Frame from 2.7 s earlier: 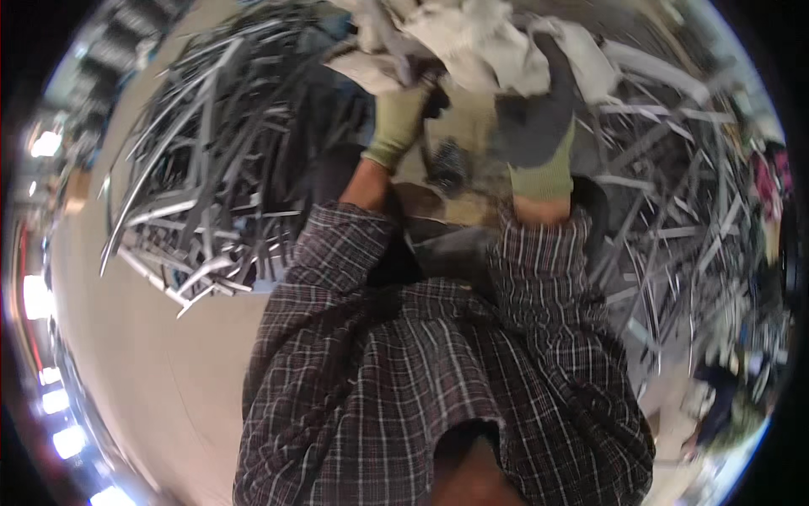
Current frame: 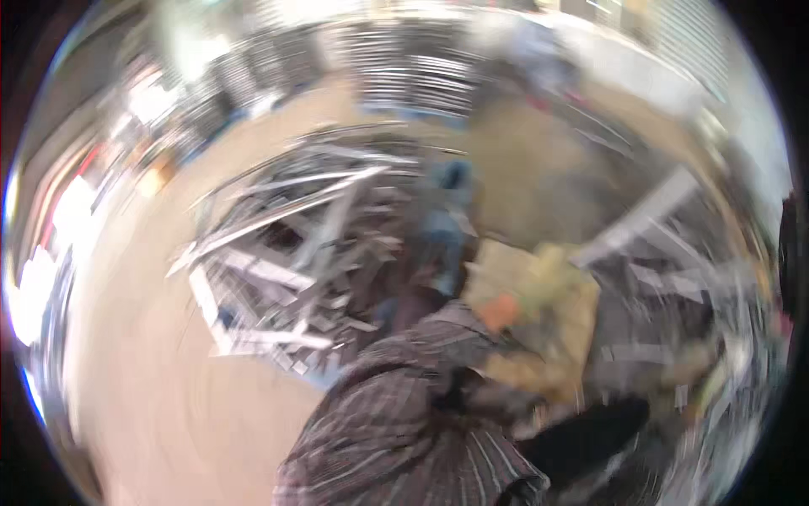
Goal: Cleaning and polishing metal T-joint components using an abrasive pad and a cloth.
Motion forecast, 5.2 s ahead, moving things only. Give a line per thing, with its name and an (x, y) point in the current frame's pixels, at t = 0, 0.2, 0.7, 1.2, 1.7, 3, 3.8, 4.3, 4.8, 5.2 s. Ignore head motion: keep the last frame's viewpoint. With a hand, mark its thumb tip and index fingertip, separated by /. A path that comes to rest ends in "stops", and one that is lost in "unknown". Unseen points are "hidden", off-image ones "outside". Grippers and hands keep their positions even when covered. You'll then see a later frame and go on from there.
H-shaped metal tube frame: (657, 234) (698, 257) (737, 311) (622, 282) (594, 285) (585, 300) (617, 299) (615, 297) (599, 300) (589, 320)
grey-beige cloth rag: hidden (697, 359) (665, 371) (668, 341) (663, 341) (647, 358) (709, 325) (704, 320) (686, 321) (643, 354)
left hand: (589, 288)/(590, 285) (605, 263)/(607, 249) (622, 252)/(633, 229) (633, 154)/(642, 127) (629, 169)/(632, 164) (583, 221)/(585, 214) (563, 228)/(564, 227) (559, 234)/(561, 229) (547, 211)/(548, 201) (596, 221)/(591, 202)
right hand: (704, 373)/(706, 367) (699, 338)/(700, 333) (678, 337)/(678, 331) (668, 339)/(667, 332) (666, 328)/(671, 322) (665, 347)/(662, 339) (723, 300)/(730, 296) (714, 292)/(718, 290) (686, 311)/(688, 308) (649, 339)/(646, 336)

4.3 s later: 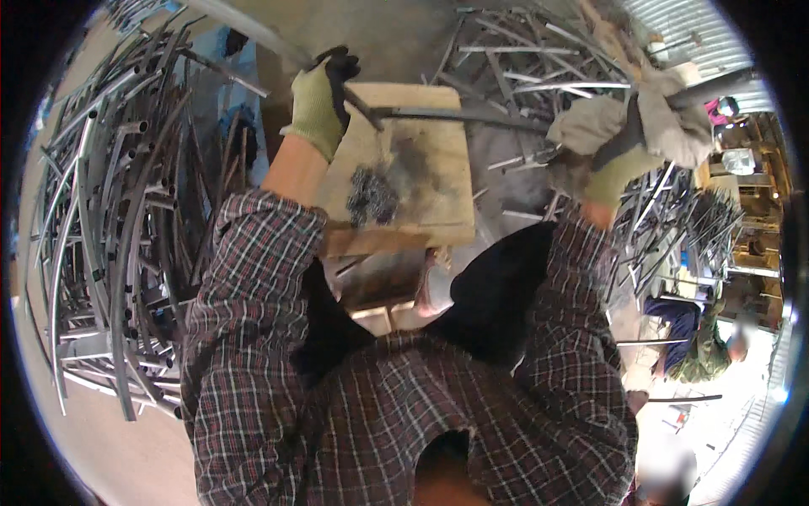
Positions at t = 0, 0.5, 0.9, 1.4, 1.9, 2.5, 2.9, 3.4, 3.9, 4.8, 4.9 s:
H-shaped metal tube frame: (461, 115) (438, 130) (432, 153) (371, 155) (374, 162) (376, 151) (392, 156) (458, 129) (355, 139) (369, 150) (377, 152)
grey-beige cloth rag: (613, 129) (576, 121) (518, 156) (463, 140) (480, 133) (494, 139) (558, 150) (629, 110) (533, 143) (475, 167) (483, 169)
left hand: (334, 60)/(336, 50) (293, 43)/(292, 27) (389, 20)/outside (349, 15)/outside (280, 43)/(253, 34) (308, 53)/(299, 35) (263, 70)/(267, 61) (298, 88)/(300, 77) (260, 52)/(262, 37) (336, 76)/(316, 64) (339, 62)/(315, 52)
right hand: (624, 96)/(627, 93) (574, 110)/(574, 105) (521, 138)/(515, 134) (519, 143)/(514, 136) (503, 127)/(499, 119) (547, 141)/(531, 135) (586, 122)/(594, 111) (637, 63)/(644, 42) (582, 121)/(577, 106) (503, 158)/(497, 151) (507, 156)/(500, 147)

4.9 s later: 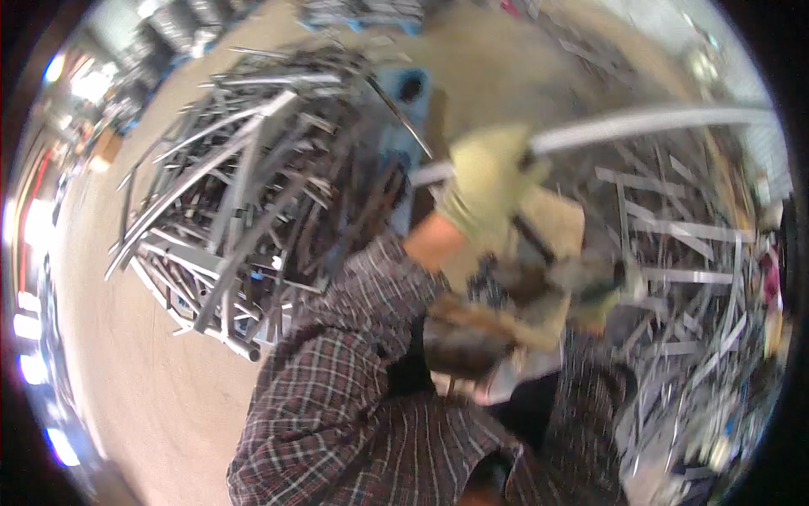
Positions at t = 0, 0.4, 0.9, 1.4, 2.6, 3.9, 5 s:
H-shaped metal tube frame: (525, 231) (523, 213) (538, 210) (566, 220) (512, 238) (516, 247) (553, 230)
grey-beige cloth rag: (592, 278) (592, 275) (673, 242) (714, 234) (561, 290) (571, 280) (674, 265)
left hand: (540, 153)/(526, 137) (518, 143)/(508, 139) (467, 119)/(475, 127) (472, 134)/(480, 139) (511, 150)/(508, 138) (559, 177)/(565, 149) (499, 132)/(502, 133)
right hand: (614, 272)/(610, 263) (619, 267)/(617, 256) (710, 215)/(716, 200) (734, 164)/(738, 162) (626, 275)/(626, 264) (608, 274)/(600, 263) (713, 248)/(723, 243)

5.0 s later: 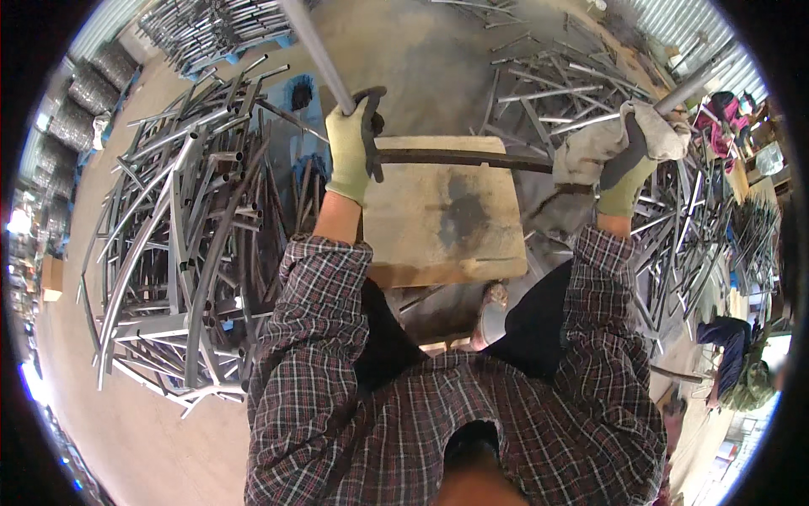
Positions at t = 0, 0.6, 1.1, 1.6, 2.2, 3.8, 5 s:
H-shaped metal tube frame: (468, 158) (424, 174) (402, 160) (443, 148) (420, 150) (419, 171) (430, 178)
grey-beige cloth rag: (607, 145) (549, 191) (481, 204) (483, 210) stops
left hand: (381, 93)/(386, 93) (373, 104)/(363, 102) (350, 95)/(351, 103) (341, 101)/(331, 98) (342, 110)/(342, 124) (376, 106)/(369, 118) (387, 109)/(384, 112)
right hand: (639, 113)/(647, 105) (584, 162)/(577, 151) (480, 197)/(479, 182) (432, 201)/(437, 190) (552, 261)/(554, 255) (374, 170)/(362, 157) (423, 157)/(417, 143)

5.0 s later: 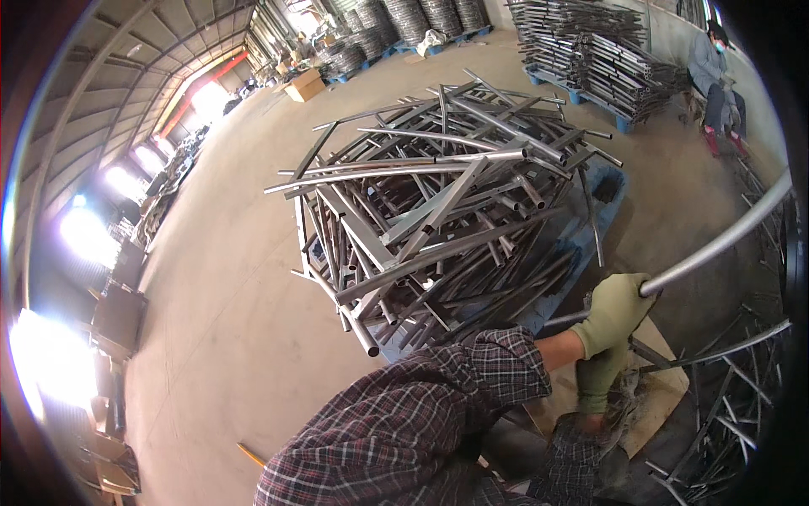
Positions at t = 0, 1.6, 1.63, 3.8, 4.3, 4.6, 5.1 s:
H-shaped metal tube frame: (626, 371) (656, 339) (652, 336) (647, 348) (642, 349) (638, 350) (632, 352)
steel wool scouring pad: hidden (599, 290) (571, 290) hidden hidden hidden (629, 387)
left hand: (654, 293)/(650, 290) (643, 251)/(635, 264) (645, 250)/(637, 265) (609, 260)/(603, 259) unknown
right hand: (636, 342)/(643, 326) (647, 322)/(654, 316) (642, 320)/(649, 314) (624, 313)/(625, 305) (646, 335)/(651, 332) (635, 345)/(629, 345) (643, 393)/(640, 382)

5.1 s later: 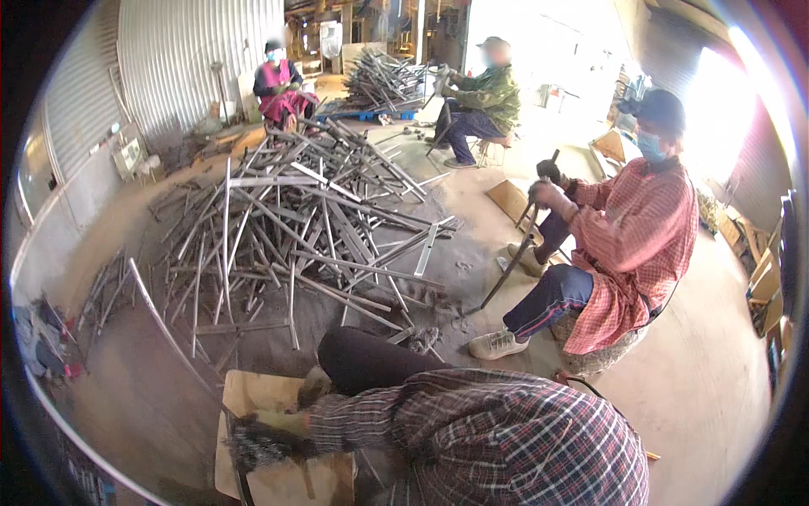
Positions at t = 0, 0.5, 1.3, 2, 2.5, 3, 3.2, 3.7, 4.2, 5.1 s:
H-shaped metal tube frame: (239, 468) (263, 472) (264, 447) (278, 426) (283, 408) (232, 400) (241, 444) (130, 364) (114, 376) (113, 373)
steel wool scouring pad: (262, 444) (312, 448) (272, 445) (295, 418) (352, 406) (268, 398) (192, 349) (109, 385) (111, 355) (158, 303)
left hand: outside (217, 469)/(233, 471) (237, 463)/(216, 455) (211, 430)/(206, 422) (197, 418)/(190, 407) (194, 422)/(180, 405) (168, 495)/(135, 489) (131, 448)/(118, 450) (136, 491)/(137, 492) (122, 501)/outside
right hand: (252, 437)/(249, 445) (298, 435)/(284, 438) (299, 469)/(266, 433) (313, 416)/(284, 391) (345, 402)/(325, 374) (249, 325)/(234, 351) (144, 319)/(143, 328) (92, 376)/(63, 366) (129, 378)/(106, 351) (156, 286)/(157, 280)

